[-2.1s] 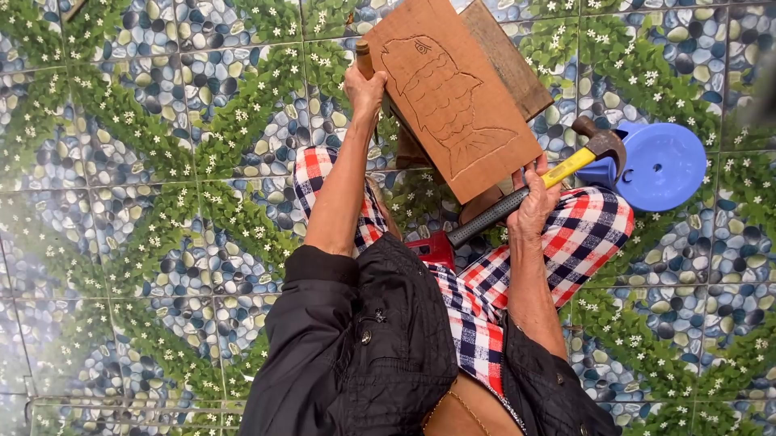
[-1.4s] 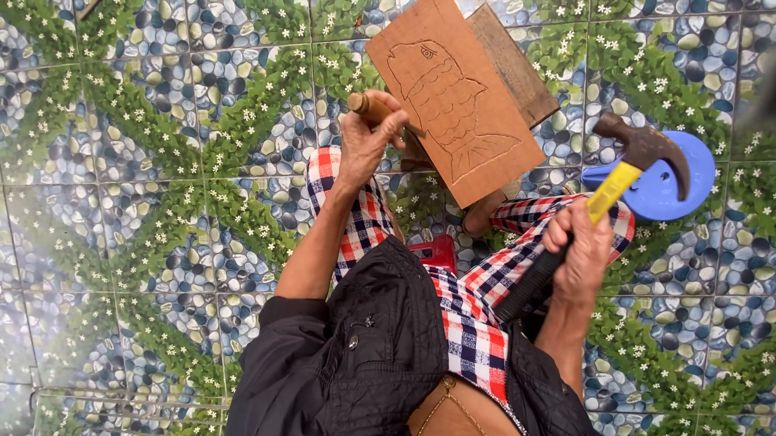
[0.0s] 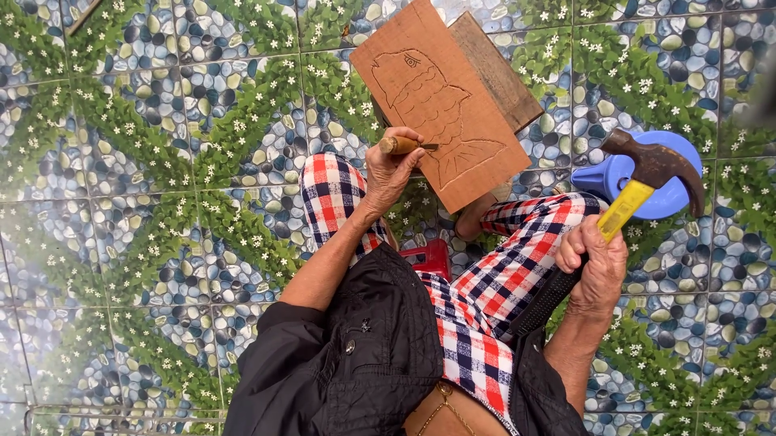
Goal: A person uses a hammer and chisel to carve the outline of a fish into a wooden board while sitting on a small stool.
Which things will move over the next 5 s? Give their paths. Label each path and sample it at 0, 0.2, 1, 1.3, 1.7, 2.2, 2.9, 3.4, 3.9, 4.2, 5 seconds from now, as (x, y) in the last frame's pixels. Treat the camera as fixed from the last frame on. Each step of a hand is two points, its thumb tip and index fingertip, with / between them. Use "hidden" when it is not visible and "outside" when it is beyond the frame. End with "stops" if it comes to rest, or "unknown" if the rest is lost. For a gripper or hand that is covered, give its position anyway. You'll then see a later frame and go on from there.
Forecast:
claw hammer with yellow and black handle: (611, 220) (613, 223) (534, 233) (483, 228) (526, 231) (559, 225) (555, 228) (559, 228) (559, 229) (559, 229) (469, 264)
wooden-handled chisel: (406, 145) (409, 148) (431, 156) (429, 154) (399, 138) (381, 141) (380, 138) (393, 145) (409, 165) (412, 166) (433, 172)
left hand: (423, 146)/(417, 137) (425, 147)/(420, 139) (441, 159)/(444, 148) (439, 155)/(441, 154) (415, 140)/(408, 130) (380, 134)/(373, 134) (384, 125)/(367, 124) (400, 142)/(390, 137) (425, 163)/(406, 162) (427, 163)/(409, 168) (451, 177)/(441, 159)
right hand: (588, 220)/(587, 236) (591, 220)/(589, 236) (520, 247)/(518, 247) (477, 240)/(483, 234) (509, 244)/(512, 241) (539, 240)/(540, 239) (536, 238)/(538, 240) (542, 238)/(542, 241) (540, 238)/(541, 243) (541, 238)/(542, 243) (470, 277)/(475, 263)

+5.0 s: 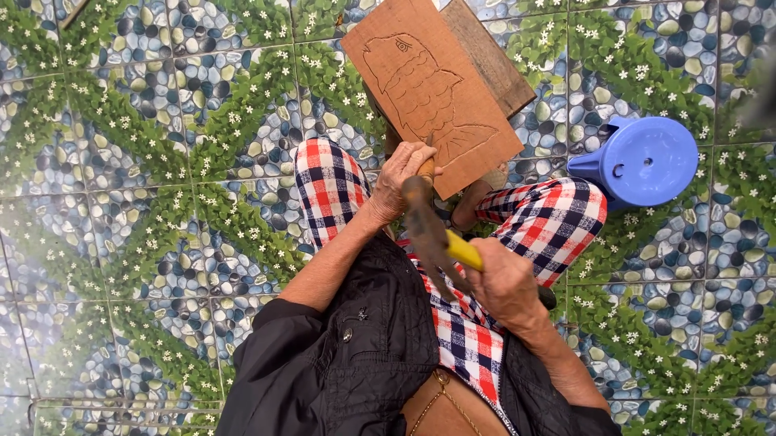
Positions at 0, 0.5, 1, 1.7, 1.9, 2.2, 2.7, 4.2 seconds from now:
claw hammer with yellow and black handle: (463, 252) (447, 240) (466, 245) (493, 273) (480, 245) (473, 245) (486, 236) (545, 231)
left hand: (445, 165)/(435, 147) (447, 171)/(438, 153) (443, 169)/(439, 150) (443, 156)/(450, 144) (442, 155)/(450, 143) (445, 154)/(447, 139) (451, 152)/(449, 136) (432, 163)/(424, 147)
right hand: (464, 264)/(469, 251) (456, 250)/(460, 244) (471, 262)/(477, 253) (477, 258)/(479, 249) (484, 259)/(486, 251) (490, 267)/(481, 256) (486, 251)/(488, 249) (528, 243)/(528, 245)

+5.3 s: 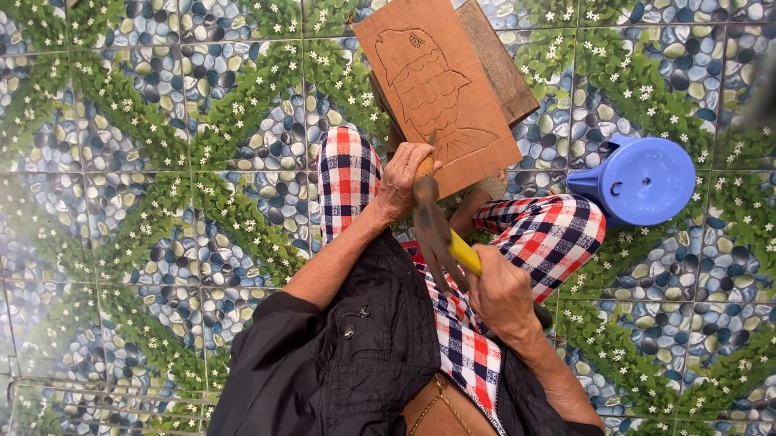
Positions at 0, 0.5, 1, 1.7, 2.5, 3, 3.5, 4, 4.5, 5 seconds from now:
claw hammer with yellow and black handle: (461, 251) (451, 242) (479, 252) (553, 235) (535, 232) (464, 230) (459, 250) (457, 248) (469, 232) (515, 226)
wooden-handled chisel: (427, 160) (427, 155) (421, 153) (406, 157) (417, 151) (427, 147) (427, 149) (429, 150) (434, 147) (422, 147)
left hand: (441, 161)/(432, 148) (443, 154)/(434, 143) (434, 149)/(427, 139) (422, 154)/(413, 143) (434, 150)/(427, 137) (442, 148)/(437, 135) (444, 150)/(439, 137) (444, 150)/(440, 139) (446, 149)/(442, 139) (436, 144)/(433, 136)
right hand: (463, 265)/(473, 258) (461, 254)/(467, 250) (471, 260)/(477, 250) (529, 244)/(529, 246) (513, 242)/(516, 241) (474, 253)/(473, 246) (462, 261)/(465, 252) (463, 262)/(468, 255) (472, 251)/(476, 242) (499, 238)/(498, 240)

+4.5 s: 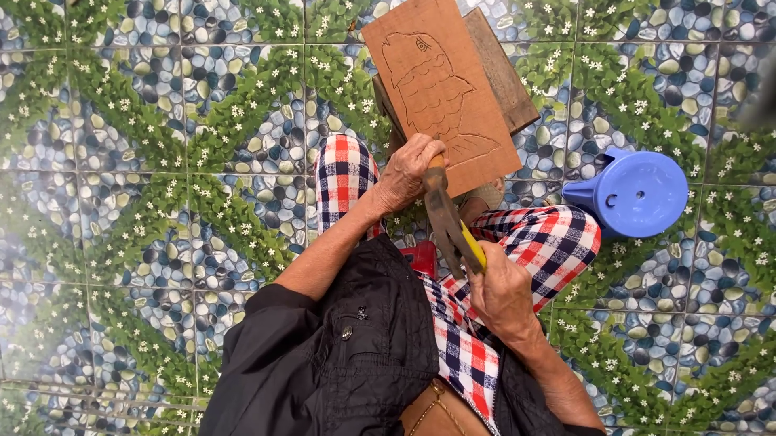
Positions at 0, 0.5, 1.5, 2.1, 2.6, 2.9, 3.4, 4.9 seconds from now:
claw hammer with yellow and black handle: (469, 243) (515, 239) (498, 226) (508, 222) (527, 218) (522, 224) (516, 203) (551, 223)
wooden-handled chisel: (435, 157) (424, 157) (442, 137) (451, 135) (434, 134) (458, 130) (464, 127) (410, 146)
left hand: (448, 161)/(444, 150) (438, 155)/(434, 147) (444, 147)/(450, 136) (453, 143)/(452, 136) (443, 138)/(444, 136) (459, 137)/(458, 134) (463, 142)/(463, 139) (427, 143)/(426, 133)
right hand: (472, 262)/(476, 254) (499, 250)/(498, 252) (489, 238)/(490, 237) (499, 236)/(494, 235) (509, 237)/(511, 238) (505, 233)/(505, 234) (514, 229)/(505, 231) (528, 241)/(520, 250)

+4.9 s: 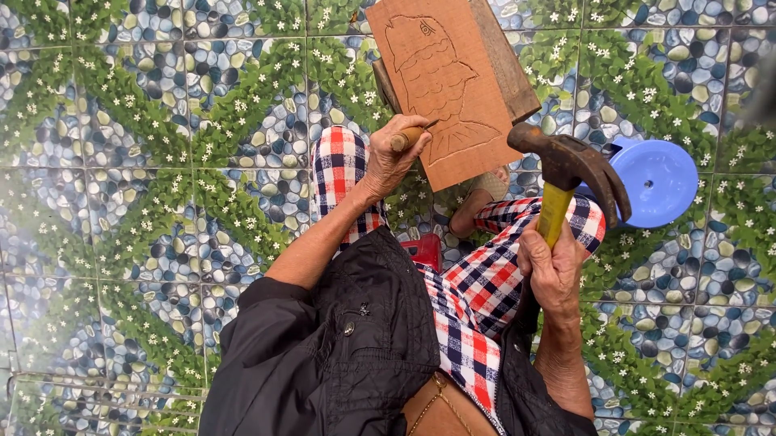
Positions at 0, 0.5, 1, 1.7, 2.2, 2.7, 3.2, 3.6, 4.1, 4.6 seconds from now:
claw hammer with yellow and black handle: (554, 211) (546, 210) (537, 209) (465, 212) (485, 209) (509, 208) (448, 215) (466, 216) (530, 209) (527, 209)
right hand: (531, 229)/(523, 238) (524, 229)/(519, 239) (517, 229)/(515, 236) (460, 230)/(463, 224) (480, 229)/(479, 231) (497, 224)/(498, 224) (455, 233)/(461, 225) (466, 230)/(467, 230) (513, 226)/(512, 229) (512, 228)/(511, 231)

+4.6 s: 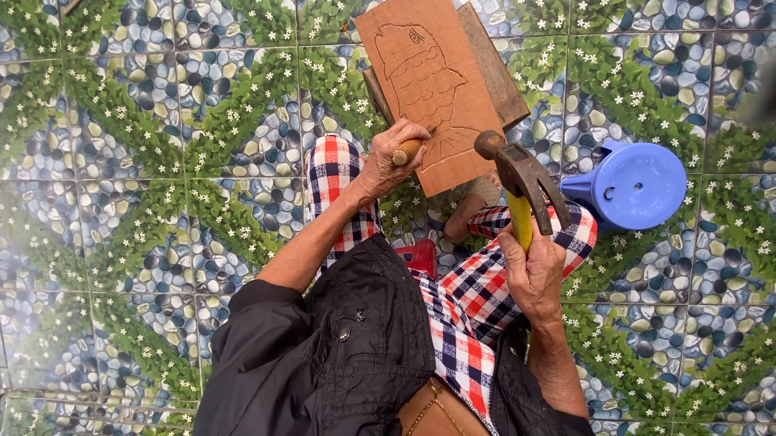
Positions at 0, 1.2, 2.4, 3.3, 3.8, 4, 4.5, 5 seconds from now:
claw hammer with yellow and black handle: (520, 216) (444, 212) (584, 204) (546, 160) (502, 198) (498, 204) (594, 211) (586, 208)
wooden-handled chisel: (413, 147) (423, 132) (400, 132) (386, 92) (402, 92) (402, 90) (384, 120) (393, 130)
left hand: (426, 144)/(430, 137) (436, 140)/(438, 131) (397, 125)/(408, 121) (392, 103)/(384, 100) (410, 106)/(405, 98) (409, 101)/(404, 100) (409, 126)/(403, 121) (414, 133)/(406, 137)
right hand: (505, 234)/(505, 237) (452, 231)/(459, 225) (560, 204)/(557, 218) (533, 151)/(544, 143) (487, 190)/(486, 186) (484, 199)/(482, 195) (576, 208)/(564, 217) (567, 209)/(557, 220)

